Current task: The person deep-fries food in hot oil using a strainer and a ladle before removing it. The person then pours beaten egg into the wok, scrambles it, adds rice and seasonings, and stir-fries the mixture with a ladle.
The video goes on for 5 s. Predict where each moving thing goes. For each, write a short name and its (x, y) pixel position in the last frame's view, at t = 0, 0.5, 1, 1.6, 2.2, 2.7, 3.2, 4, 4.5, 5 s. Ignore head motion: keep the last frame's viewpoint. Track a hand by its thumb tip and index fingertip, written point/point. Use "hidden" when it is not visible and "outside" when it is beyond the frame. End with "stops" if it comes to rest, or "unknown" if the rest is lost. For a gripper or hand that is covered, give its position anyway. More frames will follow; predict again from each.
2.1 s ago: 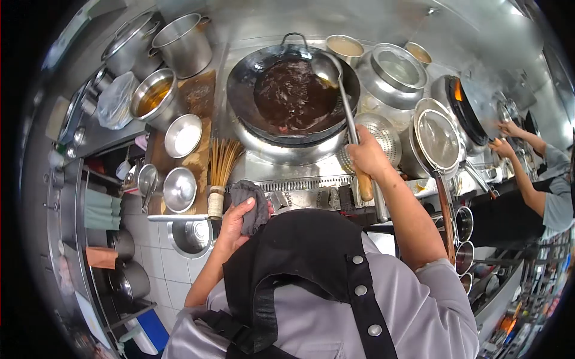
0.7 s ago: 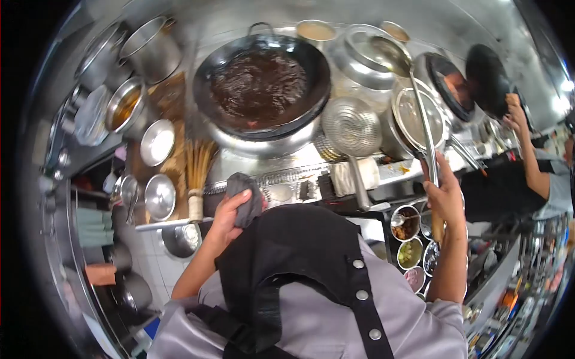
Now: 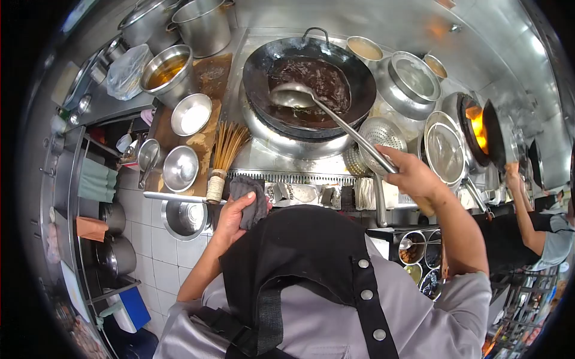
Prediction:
long steel ladle with wooden handle: (346, 128) (423, 119) (420, 148) (354, 120) (398, 123) (472, 189) (441, 167) (417, 154) (452, 170) (462, 169)
dark gray cloth: (249, 197) (250, 197) (267, 194) (264, 194) (273, 147) (297, 127) (301, 138) (360, 135) (413, 133) (430, 129)
large black wok: (309, 84) (309, 84) (309, 84) (309, 84) (309, 84) (317, 85) (321, 88) (392, 88) (444, 99) (463, 102)
left hand: (250, 192)/(259, 190) (251, 190)/(261, 191) (271, 188)/(278, 190) (264, 184)/(273, 188) (253, 128)/(279, 133) (300, 109)/(311, 121) (305, 125)/(307, 128) (372, 120)/(366, 118) (426, 123)/(421, 117) (441, 128)/(438, 119)
right hand: (390, 179)/(378, 145) (432, 175)/(429, 148) (419, 177)/(422, 162) (353, 140)/(354, 132) (430, 145)/(418, 142) (472, 202)/(471, 204) (424, 220)/(443, 194) (424, 214)/(426, 179) (440, 222)/(452, 189) (443, 223)/(459, 190)

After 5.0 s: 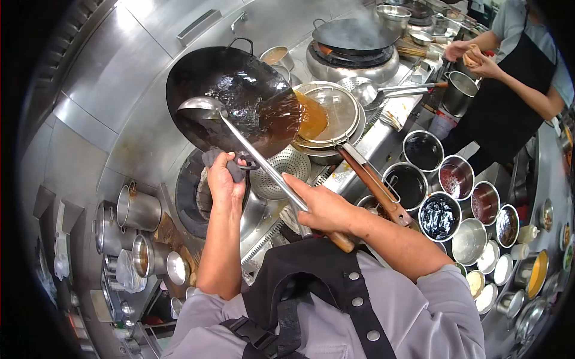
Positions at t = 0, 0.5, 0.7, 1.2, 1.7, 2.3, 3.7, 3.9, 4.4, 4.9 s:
long steel ladle with wooden handle: (261, 162) (276, 145) (275, 137) (206, 190) (136, 266) (135, 271) (186, 210) (195, 191) (197, 207) (190, 208)
dark gray cloth: (226, 165) (227, 143) (224, 139) (193, 221) (217, 238) (204, 322) (205, 244) (212, 230) (201, 242) (200, 240)
large black wok: (233, 104) (245, 71) (245, 67) (183, 176) (167, 226) (155, 249) (162, 227) (173, 218) stops
left hand: (232, 152)/(225, 150) (241, 136)/(221, 127) (239, 133)/(213, 121) (187, 209)/(184, 211) (200, 232)/(204, 229) (197, 318)/(203, 315) (188, 239)/(200, 232) (197, 223)/(203, 221) (191, 233)/(193, 232) (188, 231)/(194, 229)
right hand: (303, 212)/(288, 171) (311, 213)/(302, 163) (308, 212)/(302, 163) (235, 228)/(224, 201) (147, 274)/(143, 262) (137, 266)/(139, 268) (198, 216)/(198, 207) (207, 205)/(207, 194) (208, 220)/(209, 210) (200, 214)/(203, 206)

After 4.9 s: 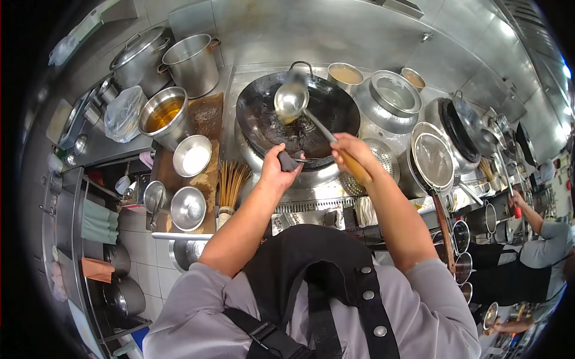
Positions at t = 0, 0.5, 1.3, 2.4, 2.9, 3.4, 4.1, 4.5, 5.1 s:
long steel ladle with wooden handle: (320, 127) (345, 129) (443, 152) (490, 172) (307, 73) (162, 123) (308, 87) (371, 140) (395, 195)
dark gray cloth: (287, 161) (294, 176) (424, 132) (310, 136) (293, 162) (206, 246) (295, 182) (335, 165) (312, 173)
large black wok: (298, 116) (304, 121) (443, 93) (331, 88) (290, 116) (292, 117) (292, 117) (303, 115) (299, 119)
left hand: (285, 142)/(287, 144) (298, 161)/(297, 161) (434, 137)/(429, 120) (317, 121)/(312, 119) (287, 147)/(285, 146) (205, 241)/(206, 227) (303, 194)/(294, 160) (335, 179)/(333, 149) (316, 185)/(314, 155)
right hand: (333, 144)/(332, 138) (357, 166)/(359, 141) (428, 199)/(443, 171) (513, 205)/(506, 181) (332, 121)/(326, 87) (168, 135)/(168, 125) (319, 113)/(319, 93) (375, 192)/(381, 170) (410, 238)/(407, 220)

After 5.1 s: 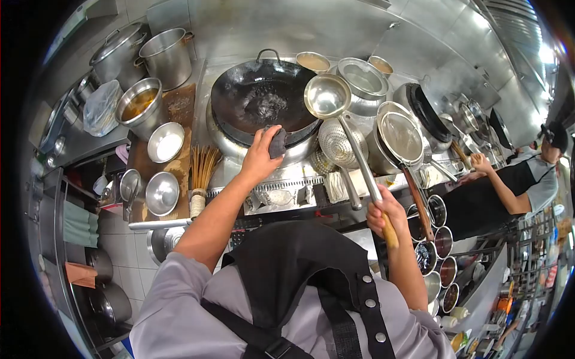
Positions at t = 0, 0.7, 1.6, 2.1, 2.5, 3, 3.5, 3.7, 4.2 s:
long steel ladle with wooden handle: (358, 157) (302, 169) (309, 132) (393, 268) outside outside outside outside outside
dark gray cloth: (277, 143) (272, 147) (272, 146) (280, 229) (341, 282) (370, 332) outside outside outside
left hand: (281, 154)/(278, 124) (274, 158)/(274, 129) (274, 158)/(276, 128) (288, 232)/(289, 216) (343, 295)/(349, 279) (367, 327)/(376, 317) outside outside outside
right hand: (379, 198)/(374, 182) (299, 218)/(308, 197) (313, 169)/(320, 152) (380, 315)/(379, 288) outside outside outside outside outside

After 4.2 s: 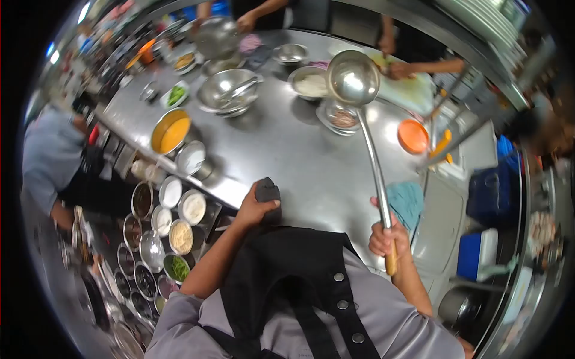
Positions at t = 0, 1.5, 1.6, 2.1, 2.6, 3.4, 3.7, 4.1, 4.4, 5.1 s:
long steel ladle with wooden handle: (373, 157) hidden hidden hidden outside (308, 175) (399, 181) (413, 173) (400, 157) (379, 163)
dark gray cloth: (268, 197) outside outside outside outside (241, 195) (304, 114) (321, 100) (318, 110) (280, 133)
steel bowl of diced meat: (341, 116) (341, 116) (341, 116) (341, 116) (341, 116) (341, 116) (341, 116) (341, 116) (345, 109) (312, 120)
steel bowl of chopped green vegetables: hidden hidden hidden hidden hidden hidden hidden (343, 130) (343, 130) (311, 144)
left hand: (277, 201)/(269, 181) outside outside outside outside (250, 189)/(238, 174) (321, 109)/(305, 102) (328, 107)/(314, 92) (331, 112)/(310, 101) (292, 129)/(283, 120)

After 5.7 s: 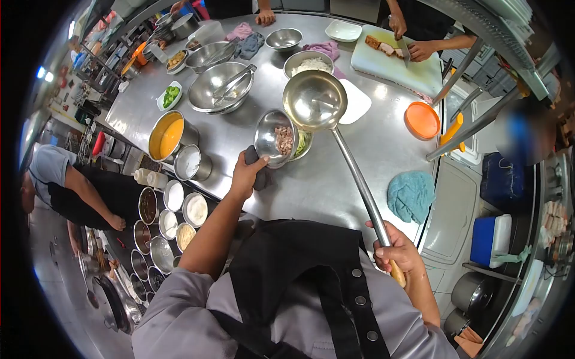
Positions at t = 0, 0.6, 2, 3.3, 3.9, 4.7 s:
long steel ladle with wooden handle: (354, 171) (298, 165) (136, 168) outside outside outside
dark gray cloth: (255, 167) (221, 199) (160, 232) outside outside outside
steel bowl of diced meat: (276, 139) (240, 174) (155, 207) outside outside outside
steel bowl of chopped green vegetables: (301, 144) (281, 140) hidden hidden hidden hidden
left hand: (265, 154)/(255, 147) (230, 194)/(224, 183) (156, 223)/(151, 219) outside outside outside
right hand: (377, 254)/(368, 224) (348, 243)/(333, 213) (149, 159)/(153, 167) outside outside outside

